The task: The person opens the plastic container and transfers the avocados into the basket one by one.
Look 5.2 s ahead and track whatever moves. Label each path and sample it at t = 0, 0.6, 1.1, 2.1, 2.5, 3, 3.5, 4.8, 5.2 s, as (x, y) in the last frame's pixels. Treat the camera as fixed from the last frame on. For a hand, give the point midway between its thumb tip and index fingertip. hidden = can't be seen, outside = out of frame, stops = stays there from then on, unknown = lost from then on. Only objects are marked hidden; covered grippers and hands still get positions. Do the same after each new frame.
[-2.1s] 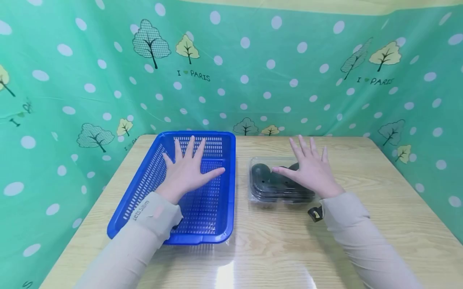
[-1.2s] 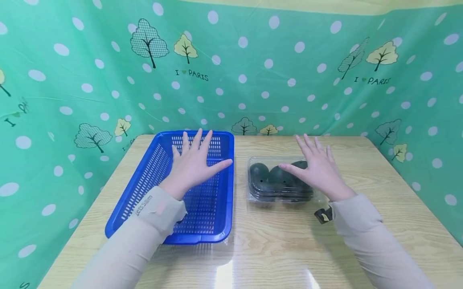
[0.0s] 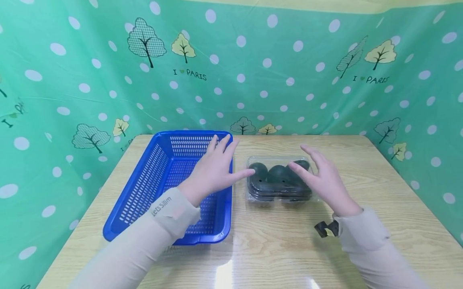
left hand: (243, 154) (249, 166) (252, 181) (249, 200) (250, 199) (248, 200) (249, 199) (246, 197) (247, 196)
right hand: (295, 153) (293, 161) (292, 170) (281, 192) (276, 203) (271, 211) (272, 209) (277, 202) (276, 202)

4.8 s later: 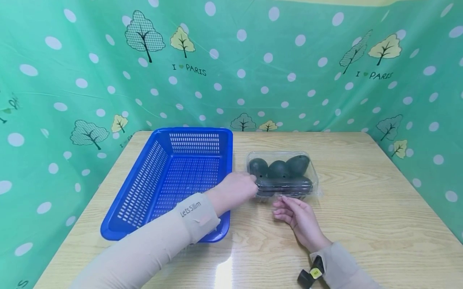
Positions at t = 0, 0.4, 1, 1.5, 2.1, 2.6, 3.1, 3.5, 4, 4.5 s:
left hand: (246, 194) (247, 194) (248, 195) (248, 194) (249, 193) (250, 191) (247, 178) (246, 171) (247, 161) (249, 153)

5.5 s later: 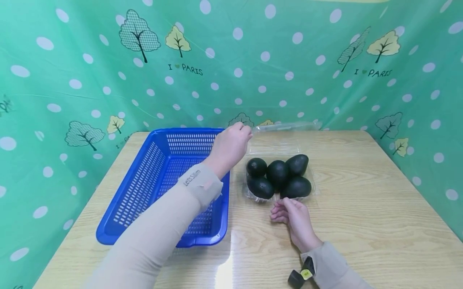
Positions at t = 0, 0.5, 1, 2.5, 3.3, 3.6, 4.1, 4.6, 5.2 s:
left hand: (248, 133) (248, 125) (248, 119) (249, 133) (251, 156) (251, 152) (255, 153) (256, 156) (256, 163)
right hand: (276, 204) (276, 204) (276, 204) (277, 205) (277, 205) (275, 203) (271, 207) (271, 205) (295, 175)

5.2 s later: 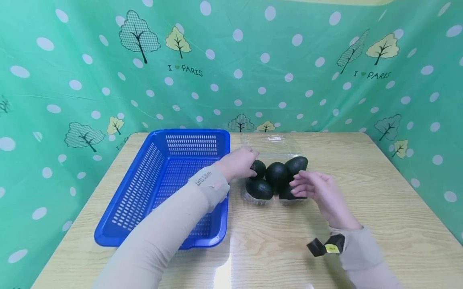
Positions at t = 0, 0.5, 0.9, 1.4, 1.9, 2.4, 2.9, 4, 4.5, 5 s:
dark green avocado: (258, 169) (257, 168) (257, 169) (258, 169) (257, 168) (257, 169) (255, 168) (246, 157) (236, 149) (224, 146)
left hand: (255, 164) (254, 165) (253, 168) (252, 170) (251, 172) (251, 173) (250, 172) (238, 153) (226, 145) (215, 143)
right hand: (294, 176) (311, 165) (318, 165) (318, 168) (317, 171) (316, 171) (314, 173) (312, 175) stops

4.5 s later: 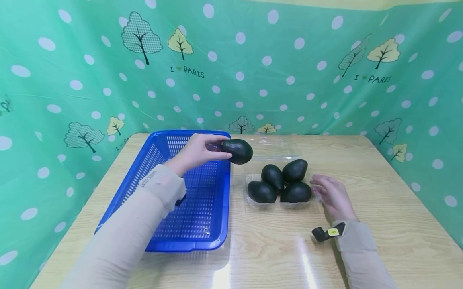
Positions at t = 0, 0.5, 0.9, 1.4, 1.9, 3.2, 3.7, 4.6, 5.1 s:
dark green avocado: (237, 151) (226, 148) (216, 142) (210, 148) (209, 153) (205, 160) (202, 159) stops
left hand: (227, 147) (216, 145) (207, 141) (200, 148) (201, 152) (194, 161) (192, 160) (202, 147) (219, 146)

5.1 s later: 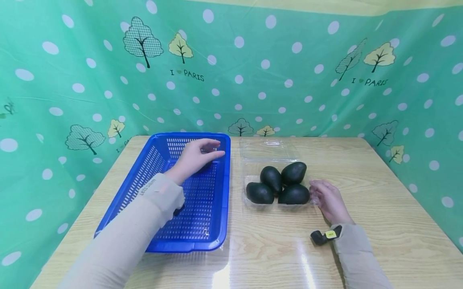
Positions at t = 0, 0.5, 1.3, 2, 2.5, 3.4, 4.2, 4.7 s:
left hand: (219, 148) (231, 149) (243, 151) (254, 155) (260, 155) (264, 158) (272, 170) (273, 180)

